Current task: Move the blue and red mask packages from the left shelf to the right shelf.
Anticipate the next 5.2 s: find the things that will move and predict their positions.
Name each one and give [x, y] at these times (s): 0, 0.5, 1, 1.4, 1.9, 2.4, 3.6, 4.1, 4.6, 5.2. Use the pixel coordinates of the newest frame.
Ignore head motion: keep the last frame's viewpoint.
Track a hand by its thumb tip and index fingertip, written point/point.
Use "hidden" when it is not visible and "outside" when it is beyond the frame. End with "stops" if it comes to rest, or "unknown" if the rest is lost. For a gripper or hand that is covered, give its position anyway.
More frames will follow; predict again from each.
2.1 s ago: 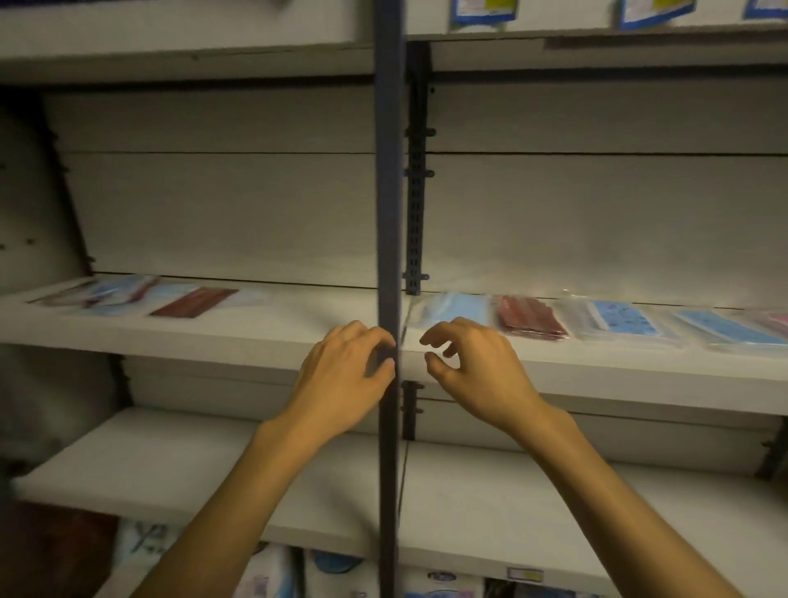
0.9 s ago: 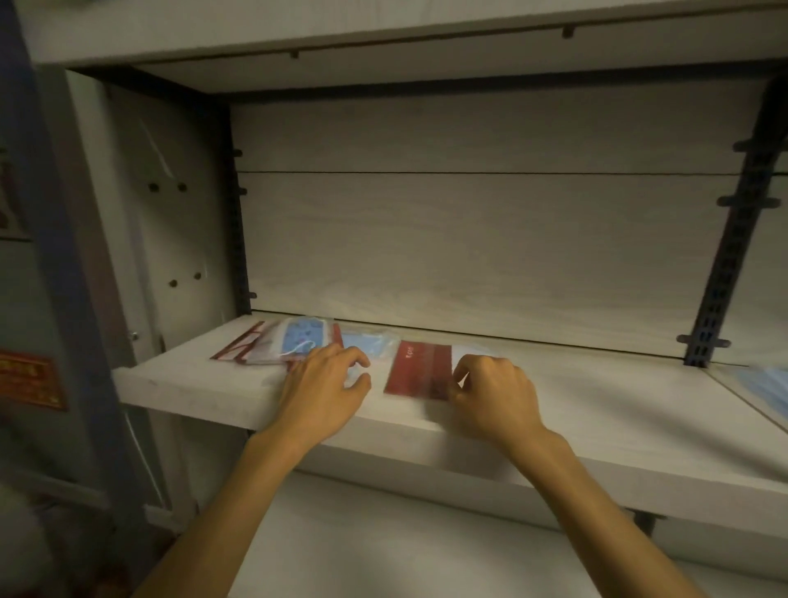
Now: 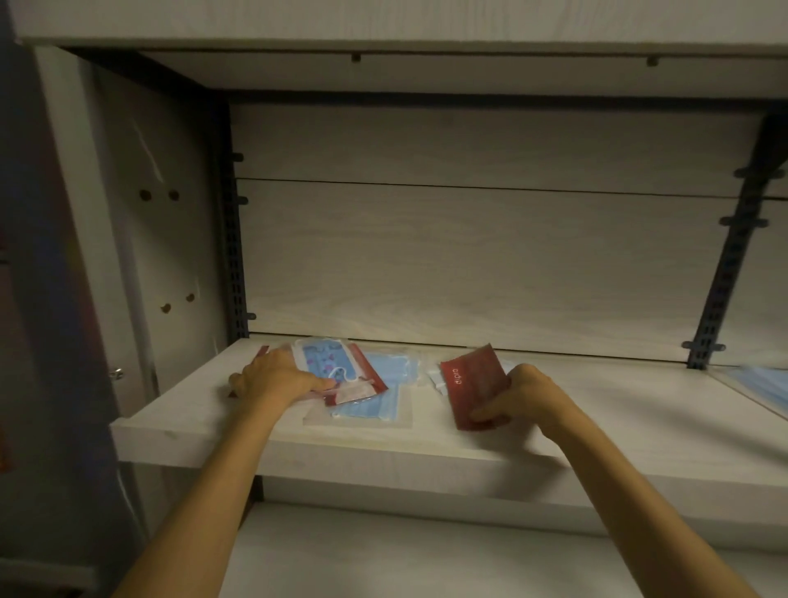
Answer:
patterned blue mask package: [329, 361] [335, 365] [326, 362] [354, 341] [529, 391] outside outside outside outside outside
red mask package: [475, 386] [478, 377] [485, 370] [510, 373] [775, 481] outside outside outside outside outside
left hand: [340, 383]/[287, 362] [324, 393]/[289, 366] [308, 380]/[292, 369] [335, 372]/[335, 347] [516, 454]/[518, 413] outside outside outside outside outside
right hand: [469, 416]/[490, 407] [483, 408]/[485, 389] [484, 400]/[482, 383] [506, 402]/[508, 384] [742, 513]/[750, 488] outside outside outside outside outside

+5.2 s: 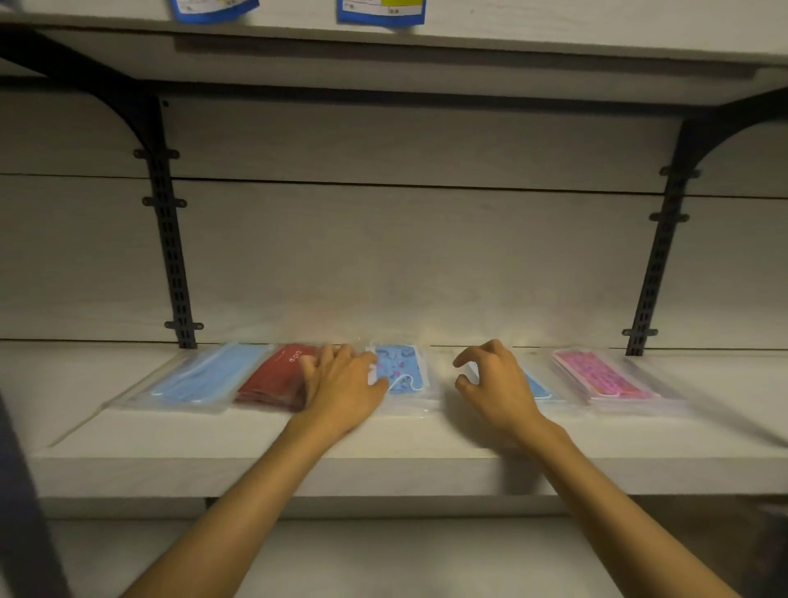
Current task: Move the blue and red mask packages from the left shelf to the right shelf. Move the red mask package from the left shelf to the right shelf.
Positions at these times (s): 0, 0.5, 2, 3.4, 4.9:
left hand: [384, 375]/[376, 355] [340, 376]/[342, 356] outside outside outside
right hand: [462, 378]/[456, 362] [384, 386]/[379, 365] outside outside outside

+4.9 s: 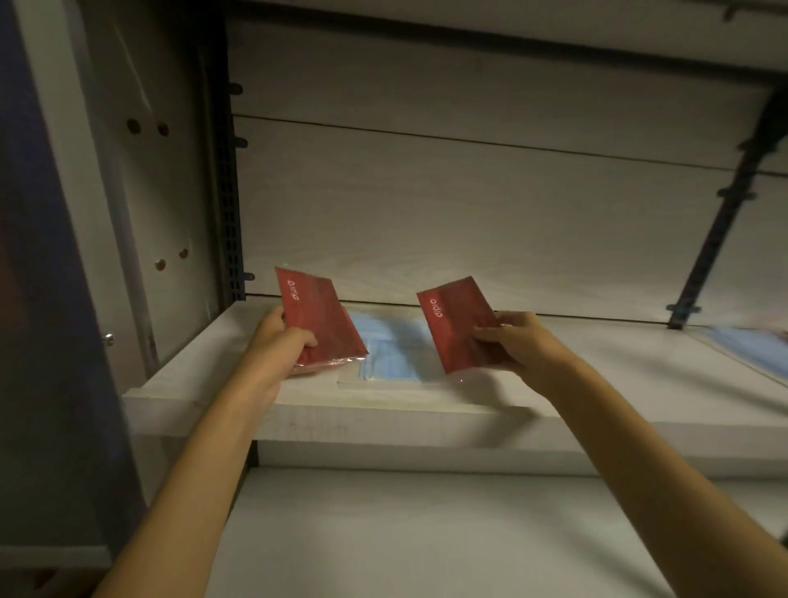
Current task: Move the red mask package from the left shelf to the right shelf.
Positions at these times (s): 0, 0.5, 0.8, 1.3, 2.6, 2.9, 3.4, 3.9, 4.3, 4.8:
red mask package: [319, 321] [593, 368] outside outside outside outside hidden hidden hidden hidden
red mask package: [462, 325] [785, 417] outside outside outside outside outside outside stops
left hand: [318, 337]/[313, 313] [571, 411]/[585, 376] outside outside outside outside outside outside outside outside
right hand: [476, 335]/[471, 329] [757, 422]/[739, 397] outside outside outside outside outside outside outside outside

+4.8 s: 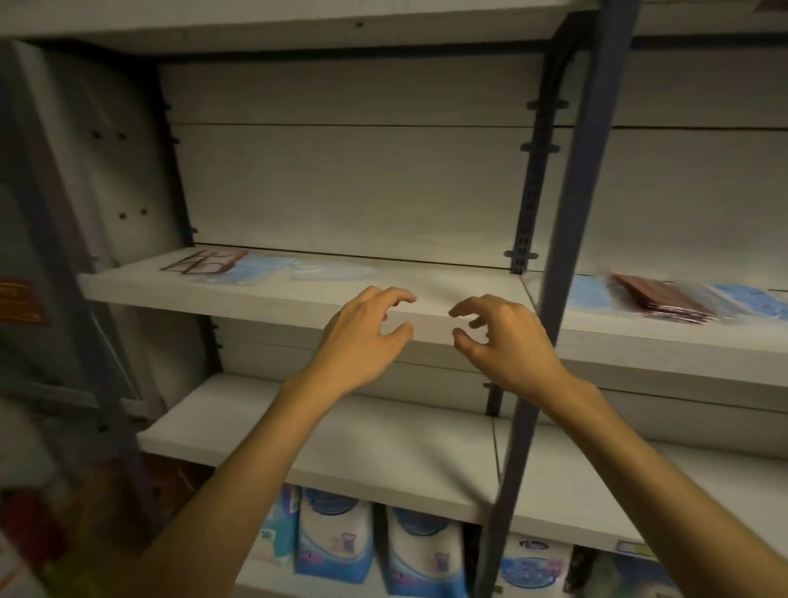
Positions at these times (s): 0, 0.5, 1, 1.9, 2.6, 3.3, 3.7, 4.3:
red mask package: [215, 261] [215, 261] [217, 258] [215, 227] [183, 249] [183, 254] [179, 256] [183, 246]
red mask package: [185, 261] [185, 261] [185, 261] [185, 261] [193, 253] [207, 251] [219, 260] [233, 242]
left hand: [408, 322]/[416, 296] [281, 298]/[290, 285] [219, 264]/[214, 268] [173, 217]/[172, 232] [153, 257]/[162, 242] [155, 259]/[165, 246] [162, 250]/[157, 242] [163, 258]/[170, 243]
right hand: [451, 330]/[448, 311] [329, 305]/[329, 293] [287, 272]/[288, 264] [237, 254]/[240, 256] [186, 266]/[216, 265] [187, 254]/[215, 265] [217, 265]/[249, 263] [235, 258]/[245, 250]

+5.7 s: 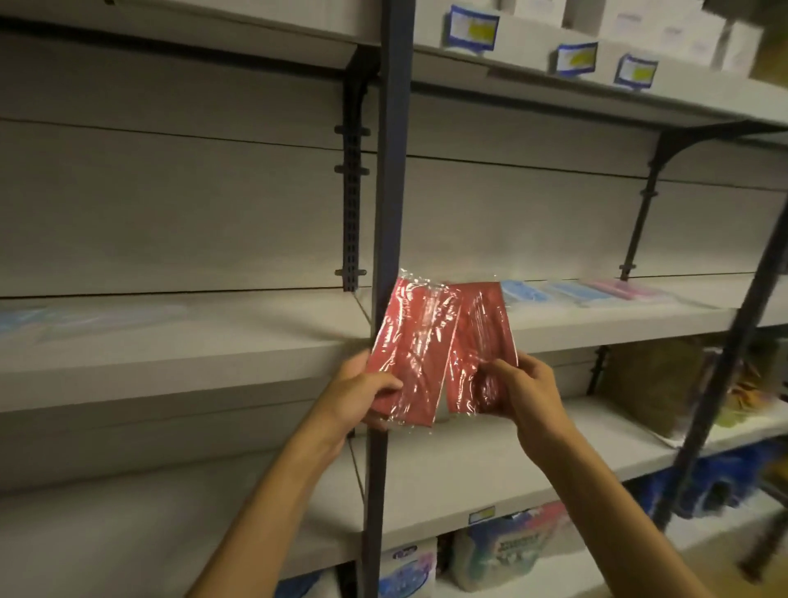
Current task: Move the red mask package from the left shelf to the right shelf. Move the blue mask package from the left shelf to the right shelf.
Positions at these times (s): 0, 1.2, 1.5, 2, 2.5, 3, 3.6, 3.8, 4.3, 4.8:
red mask package: [414, 350] [471, 285] [464, 289] hidden hidden hidden hidden hidden hidden hidden
red mask package: [480, 346] [508, 276] [487, 275] [455, 292] stops
left hand: [399, 380]/[405, 363] [474, 297]/[455, 293] [463, 283]/[455, 286] [458, 275]/[446, 275] [467, 292]/[454, 280] [465, 318]/[458, 306] [245, 400]/[245, 370] [146, 402]/[153, 376] outside outside
right hand: [482, 366]/[476, 358] [518, 281]/[510, 280] [499, 282]/[493, 282] [467, 293]/[472, 300] [485, 291]/[475, 293] [476, 318]/[464, 314] [289, 378]/[278, 374] [217, 377]/[207, 372] [100, 332]/[91, 329] [59, 315]/[50, 313]

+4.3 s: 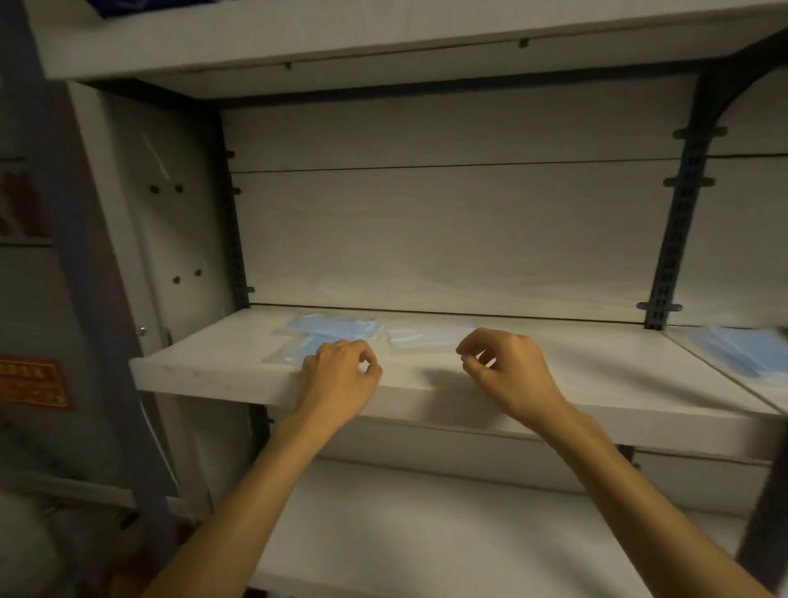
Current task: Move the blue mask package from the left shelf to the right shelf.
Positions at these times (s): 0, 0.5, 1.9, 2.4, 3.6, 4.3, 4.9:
plain blue mask package: [310, 325] [307, 322] [290, 317] [302, 311] [403, 330] outside outside
plain blue mask package: [350, 329] [350, 329] [340, 335] [353, 329] [510, 338] outside outside
left hand: [374, 362]/[375, 361] [318, 318]/[284, 315] [288, 306]/[281, 311] [287, 320]/[291, 310] [375, 370]/[391, 333] outside outside
right hand: [467, 359]/[457, 355] [411, 332]/[403, 330] [353, 337]/[379, 323] [362, 347]/[382, 332] [541, 380]/[536, 359] outside outside

